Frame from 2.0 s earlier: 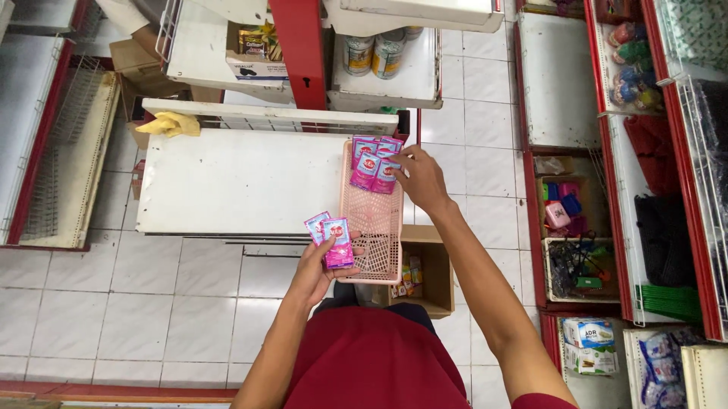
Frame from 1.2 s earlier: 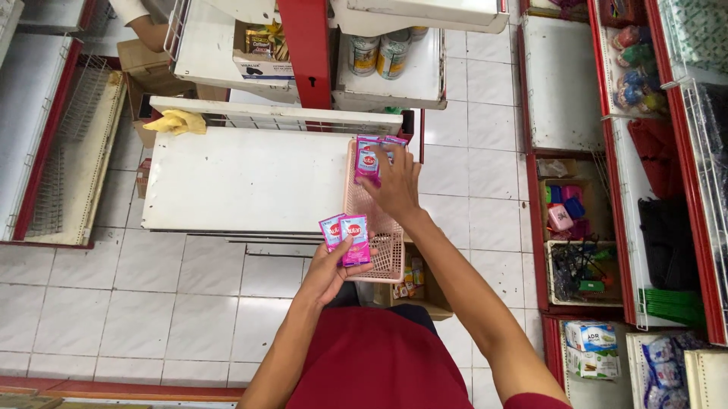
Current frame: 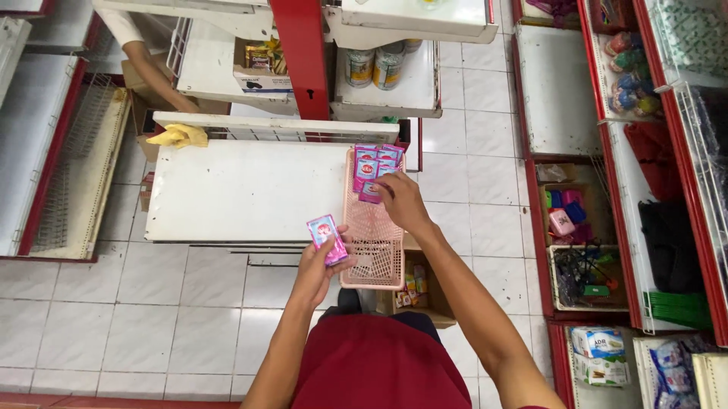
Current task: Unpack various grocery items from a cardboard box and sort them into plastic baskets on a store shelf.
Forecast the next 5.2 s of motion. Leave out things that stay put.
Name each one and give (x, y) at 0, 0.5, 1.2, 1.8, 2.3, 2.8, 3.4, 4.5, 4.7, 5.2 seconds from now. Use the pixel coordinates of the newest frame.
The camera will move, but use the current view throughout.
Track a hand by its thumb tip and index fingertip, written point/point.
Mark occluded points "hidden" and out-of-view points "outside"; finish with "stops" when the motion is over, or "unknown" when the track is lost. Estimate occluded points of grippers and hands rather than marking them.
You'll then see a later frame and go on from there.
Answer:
open cardboard box: (423, 284) (423, 284) (423, 284) (423, 284) (423, 284) (423, 284) (409, 292) (483, 304) (485, 295) (503, 305)
pink and blue sachet: (326, 239) (340, 235) (385, 196) (381, 193) (402, 179) stops
left hand: (333, 236)/(342, 228) (348, 242)/(343, 227) (334, 243)/(338, 227) (359, 261)/(361, 249) (385, 283)/(388, 269) (371, 297)/(375, 303) outside (433, 343)/(417, 334) (433, 344)/(425, 333) (444, 354)/(441, 345)
right hand: (375, 186)/(372, 181) (365, 185)/(365, 175) (387, 198)/(387, 191) (379, 206)/(386, 185) (467, 320)/(467, 324) (457, 340)/(461, 344) (416, 337)/(414, 344) (502, 372)/(503, 371) (531, 382)/(521, 401) (466, 293)/(472, 270)

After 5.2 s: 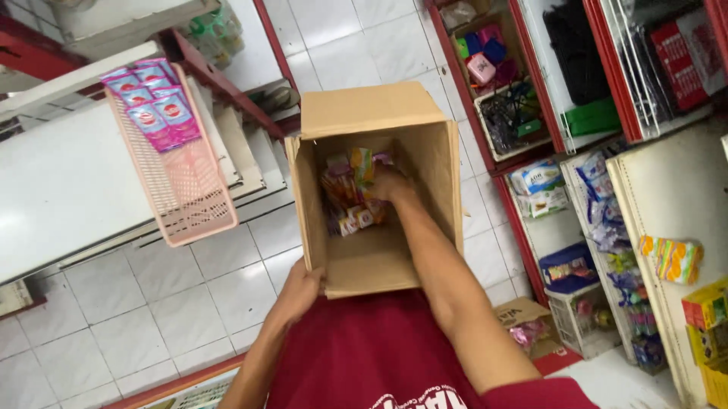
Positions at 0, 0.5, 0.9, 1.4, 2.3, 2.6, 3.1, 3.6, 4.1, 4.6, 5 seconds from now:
open cardboard box: (375, 199) (386, 206) (391, 208) (395, 207) (379, 188) (375, 181) (365, 173) (356, 188) (344, 193) (358, 182) (404, 179)
pink and blue sachet: hidden hidden hidden (383, 181) (360, 171) (352, 158) (269, 156) (205, 127) (218, 127) (190, 103) (190, 103)
left hand: (323, 272)/(329, 262) (314, 297)/(323, 291) (317, 293)/(325, 283) (317, 290)/(325, 288) (338, 261)/(344, 258) (342, 255)/(344, 252) (340, 245)/(347, 244) (324, 251)/(332, 256) (314, 253)/(321, 258) (322, 255)/(327, 252) (333, 258)/(340, 238)
right hand: (372, 194)/(377, 167) (366, 199)/(374, 166) (383, 176)/(385, 155) (382, 178)/(380, 169) (374, 167)/(373, 154) (357, 172)/(355, 146) (265, 149)/(269, 149) (220, 123)/(198, 100) (234, 127)/(219, 106) (314, 139)/(324, 139) (378, 167)/(395, 158)

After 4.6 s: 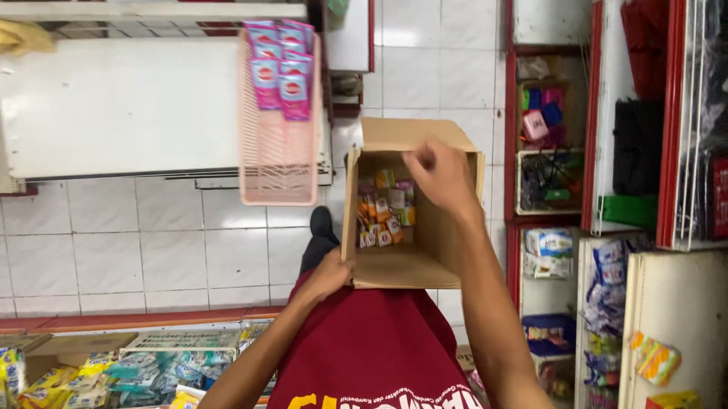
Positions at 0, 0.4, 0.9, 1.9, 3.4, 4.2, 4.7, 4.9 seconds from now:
open cardboard box: (412, 207) (470, 227) (481, 229) (482, 227) (467, 209) (475, 212) (482, 211) (476, 210)
pink and blue sachet: hidden hidden hidden hidden (420, 202) (414, 222) (402, 235) (416, 236)
left hand: (354, 265)/(356, 262) (384, 280)/(388, 260) (398, 287)/(401, 271) (405, 283)/(407, 262) (390, 271)/(394, 262) (396, 271)/(396, 257) stops
right hand: (401, 160)/(410, 163) (432, 198)/(445, 193) (434, 184)/(435, 190) (426, 200)/(427, 204) (417, 191)/(420, 190) (394, 207)/(398, 196) (391, 221)/(394, 224) (406, 223)/(410, 227)

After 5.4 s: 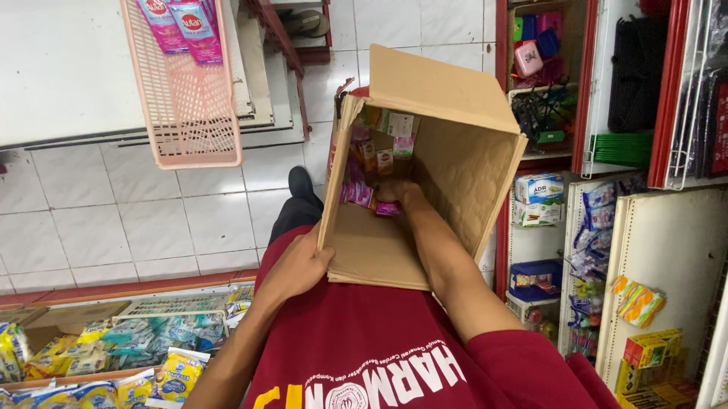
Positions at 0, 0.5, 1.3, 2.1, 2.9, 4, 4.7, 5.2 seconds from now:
open cardboard box: (423, 178) (423, 175) (375, 142) (357, 137) (356, 150) stops
pink and blue sachet: (387, 208) (379, 195) (394, 171) (397, 214) (374, 171) (264, 113) (202, 89) (192, 18)
pink and blue sachet: hidden hidden hidden hidden (362, 166) (173, 149) (161, 144) (165, 114)
left hand: (328, 249)/(333, 227) (325, 246)/(333, 228) (327, 200)/(325, 188) (326, 180)/(325, 174) (360, 165)/(366, 160) (118, 123)/(184, 100) (144, 127)/(145, 120) (159, 108)/(150, 97)
right hand: (370, 191)/(376, 189) (364, 174)/(372, 178) (392, 144)/(393, 156) (401, 202)/(398, 204) (377, 160)/(378, 152) (264, 91)/(232, 92) (208, 84)/(212, 68) (190, 18)/outside

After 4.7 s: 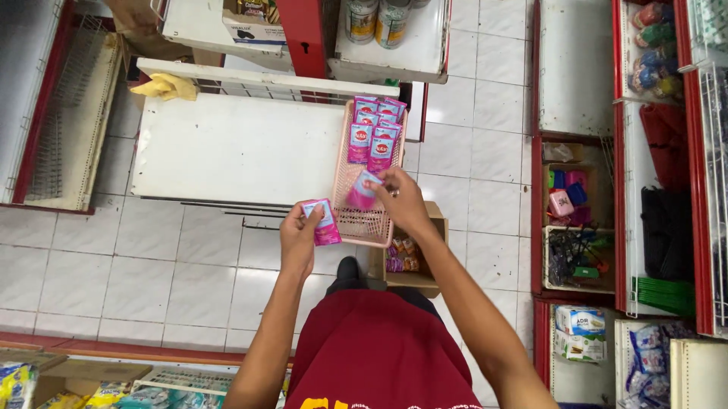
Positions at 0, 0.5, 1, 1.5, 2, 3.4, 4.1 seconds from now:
open cardboard box: (414, 252) (414, 252) (414, 252) (414, 252) (414, 252) (406, 245) (489, 259)
pink and blue sachet: (364, 190) (378, 146) (399, 167) stops
pink and blue sachet: (322, 222) (342, 203) (370, 158) (371, 159) (377, 170) stops
left hand: (321, 208)/(321, 203) (345, 200)/(339, 191) (373, 153)/(373, 143) (369, 167)/(375, 133) (387, 170)/(378, 140) (370, 367)/(373, 369) (421, 288)/(421, 288)
right hand: (371, 188)/(375, 177) (372, 144)/(375, 128) (472, 236)/(474, 231) (449, 277)/(450, 274) (448, 295)/(449, 295) (423, 286)/(424, 283) (518, 313)/(506, 314)

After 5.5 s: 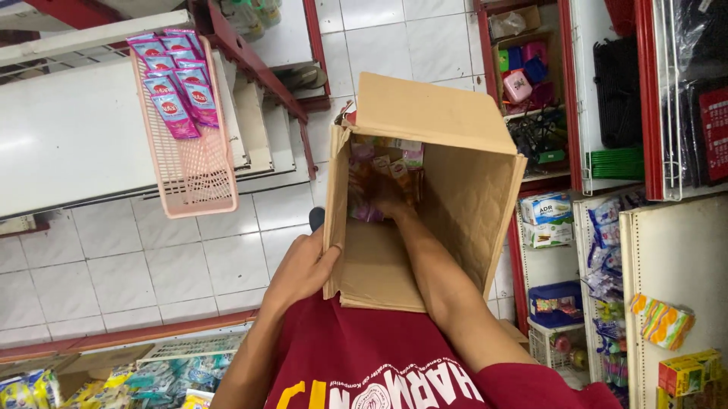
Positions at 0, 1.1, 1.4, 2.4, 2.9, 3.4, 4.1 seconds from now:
open cardboard box: (421, 200) (415, 192) (415, 185) (408, 176) (387, 166) (389, 182) (414, 187)
bunch of orange sachets: hidden (363, 174) (373, 150) (365, 169) (179, 151) (135, 141) (135, 141)
left hand: (332, 243)/(337, 251) (323, 240)/(330, 241) (324, 238)/(329, 235) (328, 225)/(329, 235) (321, 226)/(321, 236) (320, 236)/(323, 239) (349, 226)/(344, 234)
right hand: (357, 183)/(361, 185) (360, 178)/(359, 162) (370, 152)/(378, 132) (376, 185)/(362, 174) (180, 164)/(186, 150) (159, 144)/(164, 121) (409, 187)/(410, 180)

